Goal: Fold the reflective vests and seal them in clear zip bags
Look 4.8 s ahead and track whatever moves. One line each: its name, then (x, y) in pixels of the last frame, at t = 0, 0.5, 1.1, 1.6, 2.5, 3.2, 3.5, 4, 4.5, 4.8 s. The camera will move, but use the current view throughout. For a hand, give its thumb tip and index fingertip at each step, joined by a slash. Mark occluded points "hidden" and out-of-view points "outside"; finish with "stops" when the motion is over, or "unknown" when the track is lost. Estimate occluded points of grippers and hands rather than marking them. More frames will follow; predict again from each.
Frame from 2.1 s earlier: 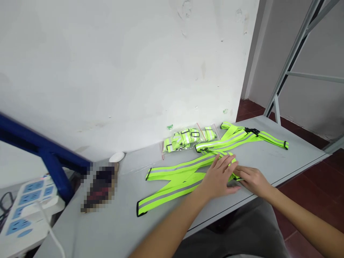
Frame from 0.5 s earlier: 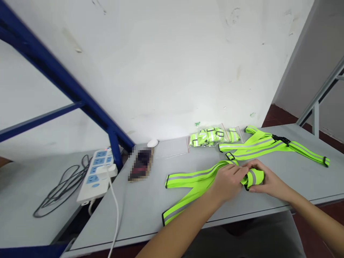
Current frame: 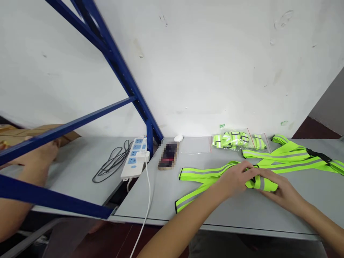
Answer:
neon yellow reflective strap vest: (228, 177) (240, 172) (242, 170) (248, 172) (235, 176) (245, 181) (245, 187) (247, 169) (244, 170) (244, 170)
left hand: (246, 178)/(261, 173) (221, 179)/(234, 173) (227, 160)/(232, 149) (230, 175)/(236, 163) (263, 208)/(254, 165) (249, 195)/(253, 173) (250, 209)/(253, 176) (239, 176)/(236, 150) (239, 153)/(241, 152) (239, 155)/(235, 167)
right hand: (259, 189)/(253, 173) (255, 164)/(255, 166) (261, 162)/(262, 166) (269, 169)/(268, 171) (254, 174)/(264, 161) (251, 192)/(248, 170) (254, 193)/(250, 184) (260, 169)/(259, 165) (260, 157)/(255, 157) (261, 154)/(254, 151)

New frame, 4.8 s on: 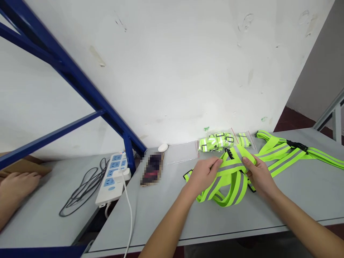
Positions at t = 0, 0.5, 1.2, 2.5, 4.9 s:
neon yellow reflective strap vest: (228, 174) (228, 167) (233, 166) (224, 164) (206, 184)
left hand: (221, 160)/(219, 172) (214, 188)/(213, 157) (200, 179)/(199, 188) (213, 161)/(211, 157) (161, 197)/(171, 174)
right hand: (243, 156)/(237, 153) (249, 150)/(245, 146) (256, 141)/(255, 143) (247, 137)/(244, 136) (231, 151)/(230, 146)

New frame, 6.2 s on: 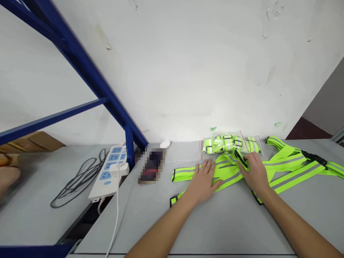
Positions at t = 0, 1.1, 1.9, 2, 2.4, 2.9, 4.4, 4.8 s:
neon yellow reflective strap vest: (226, 171) (213, 175) (220, 184) (217, 188) (213, 193) (208, 189) (209, 193) (212, 190)
left hand: (223, 181)/(217, 163) (225, 191)/(232, 179) (222, 209)/(223, 186) (226, 220)/(222, 192) (218, 199)/(214, 202) (216, 200)/(210, 184) (203, 186)/(203, 176) (204, 170)/(207, 159)
right hand: (241, 162)/(243, 162) (225, 198)/(216, 192) (238, 200)/(235, 201) (235, 204)/(235, 206) (224, 195)/(220, 192) (206, 207)/(206, 187) (222, 205)/(206, 200) (218, 207)/(204, 202)

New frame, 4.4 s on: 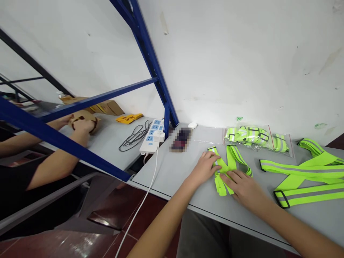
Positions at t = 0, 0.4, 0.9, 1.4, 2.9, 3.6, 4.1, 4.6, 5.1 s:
neon yellow reflective strap vest: (225, 172) (227, 171) (222, 174) (216, 175) (219, 178) (220, 181) (221, 181) (232, 182) (228, 174)
left hand: (219, 166)/(221, 158) (223, 153)/(227, 144) (222, 150)/(232, 148) (208, 148)/(214, 142) (224, 157)/(224, 158) (211, 175)/(209, 174) (220, 158)/(214, 158) (219, 178)/(227, 171) (226, 177)/(228, 173)
right hand: (235, 185)/(222, 177) (231, 186)/(219, 177) (226, 191)/(216, 182) (227, 192)/(215, 187) (224, 190)/(223, 184) (220, 187)/(224, 183) (221, 189)/(223, 186) (225, 178)/(229, 180) (228, 172)/(230, 165)

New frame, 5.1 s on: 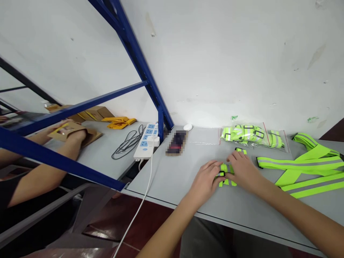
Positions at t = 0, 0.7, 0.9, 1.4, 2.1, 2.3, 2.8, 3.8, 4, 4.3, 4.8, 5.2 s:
neon yellow reflective strap vest: (226, 174) (229, 170) (231, 169) (232, 165) (224, 164) (223, 168) (236, 171) (229, 160) (228, 158) (226, 157) (233, 161) (229, 163)
left hand: (224, 177)/(226, 173) (233, 183)/(227, 163) (231, 181)/(227, 165) (225, 174)/(223, 162) (216, 160)/(226, 162) (218, 172)/(230, 171) (235, 180)/(237, 165) (235, 169)/(232, 152) (236, 167)/(229, 152) (235, 162)/(229, 153) (241, 168)/(232, 157) (221, 139)/(222, 143)
right hand: (226, 172)/(228, 165) (233, 180)/(230, 164) (237, 182)/(231, 164) (239, 171)/(240, 164) (232, 167)/(240, 175) (237, 169)/(242, 176) (238, 157)/(234, 158) (238, 160)/(228, 153) (235, 160)/(227, 150) (233, 161)/(226, 150) (237, 164)/(229, 152) (236, 167)/(225, 153)

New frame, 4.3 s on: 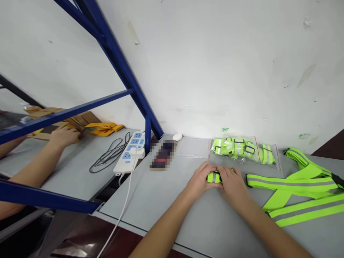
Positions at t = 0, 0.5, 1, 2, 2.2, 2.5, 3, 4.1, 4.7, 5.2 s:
neon yellow reflective strap vest: (214, 177) (222, 181) (218, 184) (240, 182) (246, 175) (237, 192) (231, 210) (236, 211) (244, 199) (243, 197)
empty clear zip bag: (194, 148) (194, 148) (194, 148) (207, 143) (214, 147) (223, 151) (228, 166) (230, 159) stops
left hand: (223, 185)/(218, 172) (229, 192)/(221, 178) (209, 157)/(211, 160) (214, 162)/(213, 165) (218, 168)/(219, 171) (220, 173)/(221, 173) (225, 184)/(223, 181) (228, 176)/(230, 180) (227, 184)/(225, 184) (225, 185)/(225, 186)
right hand: (222, 181)/(215, 167) (226, 185)/(218, 170) (225, 188)/(214, 171) (241, 177)/(237, 164) (244, 173)/(243, 159) (236, 188)/(232, 174) (230, 203)/(223, 191) (234, 205)/(228, 202) (244, 191)/(239, 190) (244, 194)/(237, 185)

